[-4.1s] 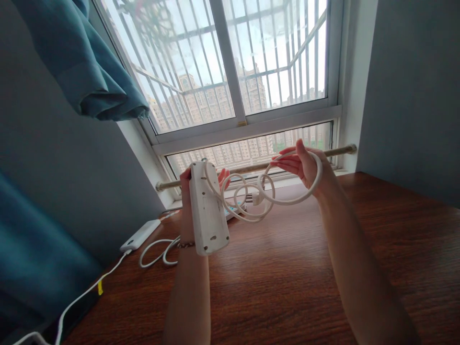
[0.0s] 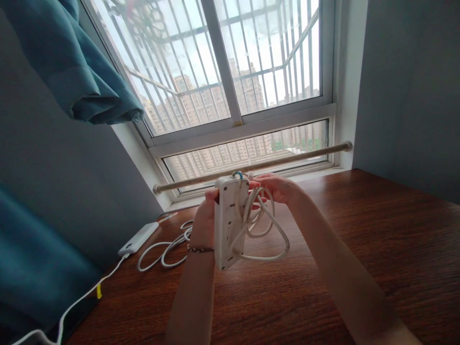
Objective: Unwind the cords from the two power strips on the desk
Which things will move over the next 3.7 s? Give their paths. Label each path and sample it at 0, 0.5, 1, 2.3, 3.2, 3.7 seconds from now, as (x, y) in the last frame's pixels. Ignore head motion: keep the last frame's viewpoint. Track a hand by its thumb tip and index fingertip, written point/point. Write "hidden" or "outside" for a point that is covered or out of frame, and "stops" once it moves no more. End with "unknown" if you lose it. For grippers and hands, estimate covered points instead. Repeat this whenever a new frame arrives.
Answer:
white power strip with cream cord: (231, 220) (210, 212) (218, 210) (231, 225) (233, 227) hidden
left hand: (218, 183)/(237, 181) (203, 175)/(217, 176) (215, 179)/(218, 184) (254, 217)/(248, 213) (257, 222)/(249, 217) unknown

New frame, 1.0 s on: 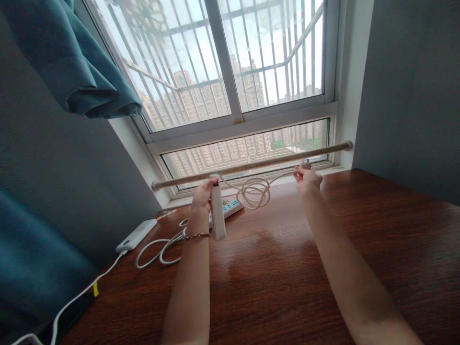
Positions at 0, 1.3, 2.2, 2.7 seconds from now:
white power strip with cream cord: (218, 208) (231, 224) (232, 225) hidden
left hand: (215, 177)/(218, 182) (253, 216)/(247, 211) (256, 221)/(249, 215) unknown
right hand: (299, 169)/(305, 166) (288, 183)/(291, 182) (298, 186)/(298, 187) (304, 185)/(300, 192)

